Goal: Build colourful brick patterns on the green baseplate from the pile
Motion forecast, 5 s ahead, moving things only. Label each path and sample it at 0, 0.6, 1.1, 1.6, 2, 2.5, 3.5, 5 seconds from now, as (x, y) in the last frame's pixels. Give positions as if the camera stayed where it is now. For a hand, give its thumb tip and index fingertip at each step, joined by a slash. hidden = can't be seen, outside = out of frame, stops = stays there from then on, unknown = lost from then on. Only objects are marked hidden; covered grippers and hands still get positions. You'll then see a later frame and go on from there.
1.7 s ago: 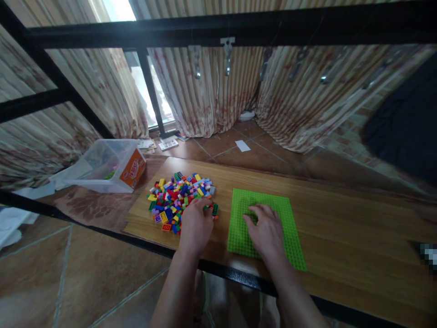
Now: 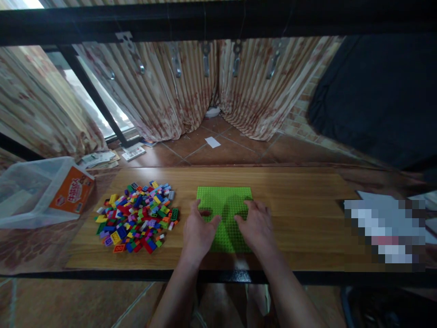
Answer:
green baseplate: (225, 218) (226, 224) (226, 228) (224, 225) stops
dark green brick: (175, 214) (175, 214) (175, 214) (175, 214) (175, 214) (175, 214) (187, 215) (217, 210)
left hand: (216, 215)/(200, 201) (222, 226)/(209, 206) (215, 226)/(208, 209) (181, 218)/(184, 204) (170, 221)/(174, 208) (172, 212)/(169, 206) (181, 220)/(190, 214) (206, 230)/(205, 207)
right hand: (239, 214)/(245, 203) (242, 224)/(245, 214) (232, 224)/(235, 211) (223, 229)/(228, 211) (220, 225)/(226, 209) (219, 223)/(226, 209) (221, 223)/(227, 209) (219, 214)/(215, 203)

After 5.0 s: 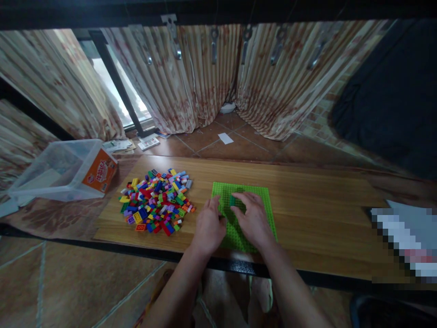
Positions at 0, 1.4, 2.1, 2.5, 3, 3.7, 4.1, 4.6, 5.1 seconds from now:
dark green brick: (234, 201) (224, 202) (222, 202) (222, 202) (223, 202) (223, 203) (223, 204) (226, 202) (231, 203)
right hand: (235, 206)/(231, 195) (227, 204)/(225, 200) (227, 205)/(225, 201) (226, 204)/(224, 202) (228, 205)/(226, 200) (228, 205)/(226, 200) (228, 205)/(224, 201) (228, 207)/(225, 199) (233, 205)/(230, 200)

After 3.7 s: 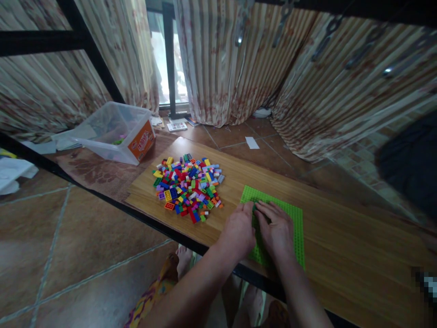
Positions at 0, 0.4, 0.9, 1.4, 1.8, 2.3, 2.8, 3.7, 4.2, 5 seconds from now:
left hand: (252, 229)/(256, 205) (253, 228)/(256, 207) (252, 227)/(255, 207) (251, 226)/(254, 206) (252, 227)/(256, 208) (253, 228)/(257, 211) (252, 227)/(258, 213) (259, 221)/(262, 209) (257, 220)/(262, 213) (237, 194)/(241, 186)
right hand: (257, 211)/(254, 205) (259, 212)/(253, 205) (258, 213)/(254, 204) (264, 213)/(260, 207) (260, 214)/(257, 208) (259, 214)/(256, 208) (260, 215)/(255, 210) (297, 221)/(288, 212) (301, 226)/(290, 217) (296, 225)/(284, 218)

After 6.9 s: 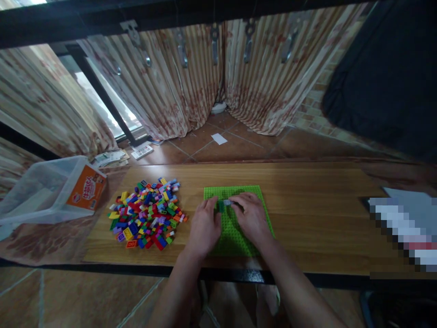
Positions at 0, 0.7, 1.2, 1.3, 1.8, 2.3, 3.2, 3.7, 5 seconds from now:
left hand: (217, 214)/(219, 199) (221, 218)/(226, 203) (220, 221)/(226, 204) (220, 221)/(226, 204) (223, 218)/(227, 204) (222, 222)/(226, 203) (238, 222)/(235, 203) (240, 219)/(235, 202) (156, 231)/(163, 219)
right hand: (232, 204)/(226, 202) (232, 205)/(225, 203) (232, 202)/(226, 203) (232, 201)/(227, 201) (232, 202)/(230, 202) (238, 200)/(236, 193) (234, 206)/(227, 202) (233, 205)/(225, 204) (218, 218)/(215, 213)

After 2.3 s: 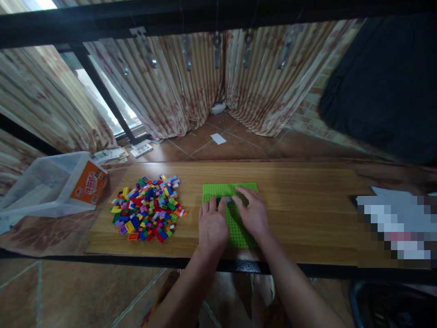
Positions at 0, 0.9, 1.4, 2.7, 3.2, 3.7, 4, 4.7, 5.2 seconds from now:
small purple brick: hidden hidden hidden hidden hidden hidden (170, 202) (198, 210) (188, 204)
left hand: (220, 217)/(224, 199) (236, 217)/(232, 200) (237, 215)/(233, 199) (157, 224)/(164, 213) (159, 219)/(166, 213) (164, 213)/(168, 213) (170, 208)/(175, 212) (200, 210)/(204, 211) (192, 205)/(191, 207)
right hand: (235, 197)/(234, 190) (232, 201)/(225, 198) (231, 201)/(223, 200) (217, 212)/(214, 208) (217, 210)/(214, 207) (217, 210)/(213, 207) (214, 211)/(210, 208) (202, 216)/(199, 210) (198, 219)/(198, 211)

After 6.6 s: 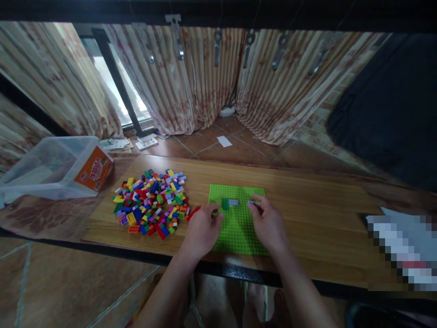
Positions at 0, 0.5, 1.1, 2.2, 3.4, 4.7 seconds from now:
small purple brick: (250, 203) (240, 202) stops
left hand: (221, 215)/(221, 211) (221, 217)/(223, 211) (222, 218)/(224, 212) (223, 220)/(224, 212) (226, 219)/(224, 205) (230, 222)/(233, 203)
right hand: (251, 203)/(249, 197) (242, 200)/(240, 200) (244, 201)/(241, 197) (242, 202)/(241, 201) (245, 205)/(240, 200) (241, 203)/(237, 203)

